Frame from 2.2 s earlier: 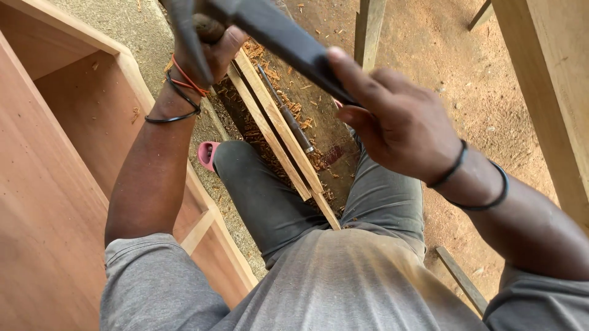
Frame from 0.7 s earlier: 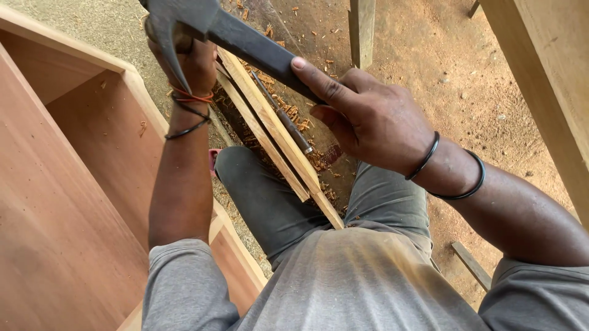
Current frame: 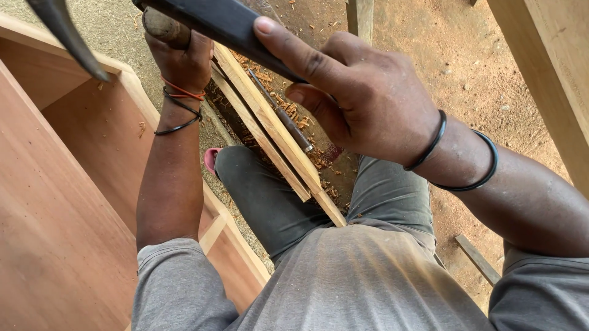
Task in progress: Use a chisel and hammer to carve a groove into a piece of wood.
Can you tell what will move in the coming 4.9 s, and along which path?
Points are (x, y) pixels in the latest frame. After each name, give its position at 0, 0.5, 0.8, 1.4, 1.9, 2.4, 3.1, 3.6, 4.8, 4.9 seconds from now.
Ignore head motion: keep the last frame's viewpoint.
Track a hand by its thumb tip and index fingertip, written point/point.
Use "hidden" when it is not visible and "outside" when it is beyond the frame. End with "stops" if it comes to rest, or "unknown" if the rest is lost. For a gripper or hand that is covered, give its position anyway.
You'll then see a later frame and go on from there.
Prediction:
claw hammer with black handle: (202, 15) (218, 43) (223, 36) (231, 41) (231, 35) (210, 40) (211, 40) (223, 63) (219, 57) (212, 54)
chisel with thick wooden handle: (169, 30) (174, 37) (176, 41) (166, 50) (178, 41) (182, 48) (189, 57) hidden (189, 68) (192, 68)
left hand: (205, 22)/(195, 20) (210, 35)/(201, 34) (210, 44)/(195, 25) (188, 40)/(188, 43) (196, 34)/(191, 17) (208, 39)/(186, 24) (217, 50)/(203, 44) (222, 52)/(219, 53) (217, 51)/(206, 44) (219, 55)/(196, 40)
right hand: (298, 95)/(271, 32) (293, 106)/(268, 57) (299, 107)/(275, 52) (313, 115)/(291, 62) (311, 108)/(290, 52) (291, 102)/(265, 49) (298, 108)/(273, 54) (306, 120)/(275, 75) (304, 126)/(279, 75) (304, 126)/(281, 72)

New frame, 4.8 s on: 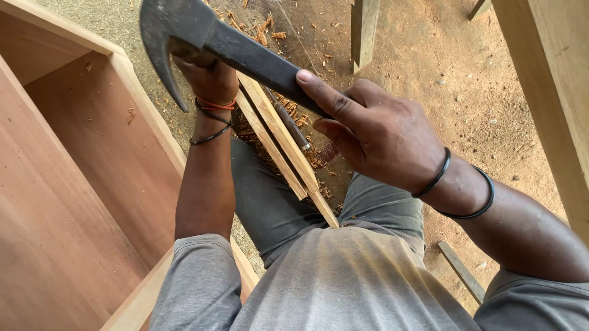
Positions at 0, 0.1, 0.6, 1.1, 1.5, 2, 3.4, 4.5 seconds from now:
claw hammer with black handle: (241, 53) (235, 49) (244, 66) (255, 60) (254, 74) (254, 74) (264, 69) (271, 77)
chisel with thick wooden handle: (195, 57) (199, 58) (204, 60) (209, 62) hidden hidden (206, 69) (185, 35)
left hand: (227, 42)/(214, 33) (230, 47)/(204, 28) (230, 48)/(230, 54) (241, 56)/(229, 52) (251, 65)/(242, 68) (255, 68)/(250, 61) (231, 56)/(204, 38) (235, 51)/(237, 45)
right hand: (323, 131)/(306, 77) (324, 130)/(309, 75) (322, 130)/(297, 81) (332, 132)/(316, 80) (337, 146)/(321, 92) (346, 151)/(337, 104) (341, 146)/(331, 94) (339, 145)/(326, 94)

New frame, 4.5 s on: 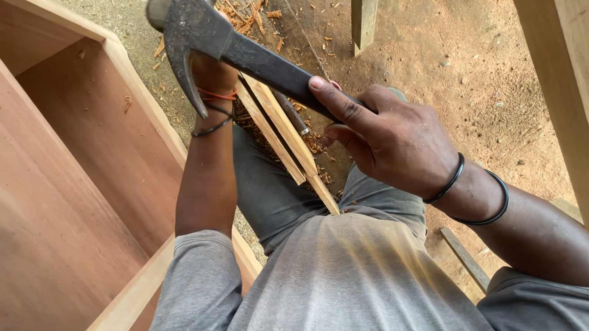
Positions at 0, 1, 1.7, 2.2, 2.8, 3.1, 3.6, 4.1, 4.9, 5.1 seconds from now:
claw hammer with black handle: (260, 64) (264, 85) (269, 80) (272, 88) (281, 107) (283, 98) (276, 98) (269, 86) (280, 88) (280, 99)
chisel with thick wooden handle: (171, 20) hidden (178, 30) hidden hidden hidden (176, 60) (194, 71) (231, 94) (226, 89)
left hand: (225, 36)/(227, 30) (250, 50)/(229, 42) (246, 62)/(237, 59) (254, 64)/(244, 63) (258, 60)/(250, 72) (258, 59)/(254, 70) (233, 50)/(232, 57) (239, 56)/(238, 59) (258, 72)/(249, 67) (270, 74)/(259, 75)
right hand: (335, 135)/(319, 82) (340, 146)/(325, 98) (341, 150)/(330, 99) (355, 162)/(346, 108) (352, 161)/(335, 120) (351, 157)/(336, 116) (350, 159)/(336, 113) (341, 154)/(332, 102) (358, 161)/(351, 107) (355, 162)/(342, 116)

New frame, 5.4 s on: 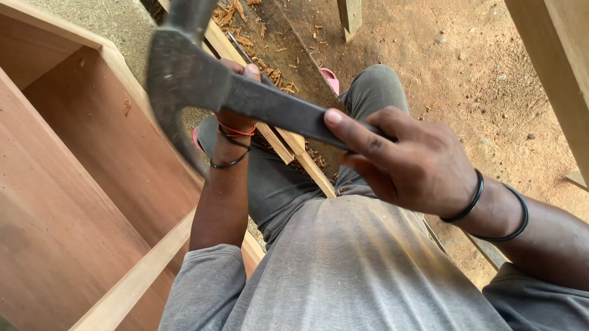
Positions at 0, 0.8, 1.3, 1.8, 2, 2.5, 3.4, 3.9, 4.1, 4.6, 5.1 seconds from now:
claw hammer with black handle: (264, 104) (274, 98) (270, 91) (280, 107) (277, 111) (291, 99) (286, 115) (291, 113) (294, 110) (287, 107) (301, 125)
chisel with thick wooden handle: (209, 79) (188, 58) (223, 96) (214, 81) (211, 75) (202, 59) hidden hidden (201, 80) hidden hidden
left hand: (253, 64)/(247, 74) (253, 72)/(249, 73) (253, 79)/(234, 64) (265, 77)/(256, 84) (267, 78)/(258, 90) (259, 72)/(255, 78) (264, 79)/(255, 90) (258, 80)/(254, 88) (255, 81)/(254, 86) (272, 93)/(268, 89) (275, 90)/(265, 100)
right hand: (346, 162)/(334, 116) (344, 156)/(326, 112) (351, 157)/(337, 106) (355, 161)/(336, 116) (350, 163)/(336, 123) (355, 159)/(346, 104) (357, 165)/(342, 115) (355, 165)/(341, 117) (359, 162)/(349, 113) (366, 168)/(364, 112) (366, 174)/(351, 129)

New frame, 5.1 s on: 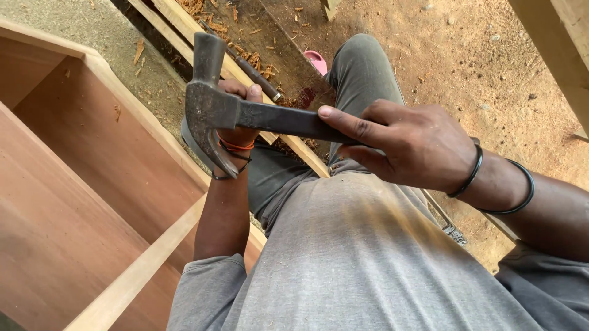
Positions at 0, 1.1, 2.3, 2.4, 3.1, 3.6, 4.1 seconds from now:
claw hammer with black handle: (274, 119) (278, 135) (283, 154) (284, 147) (281, 137) (287, 145) (366, 112)
chisel with thick wooden handle: hidden hidden (233, 131) (238, 128) hidden hidden (111, 176)
left hand: (253, 86)/(244, 98) (251, 95)/(248, 112) (263, 103)/(258, 123) (263, 105)/(257, 122) (247, 113)/(241, 117) (256, 115)/(252, 130) (131, 171)/(113, 133)
right hand: (347, 159)/(323, 116) (348, 170)/(326, 127) (358, 182)/(340, 140) (355, 179)/(332, 138) (359, 174)/(342, 127) (358, 177)/(334, 138) (382, 152)/(404, 146)

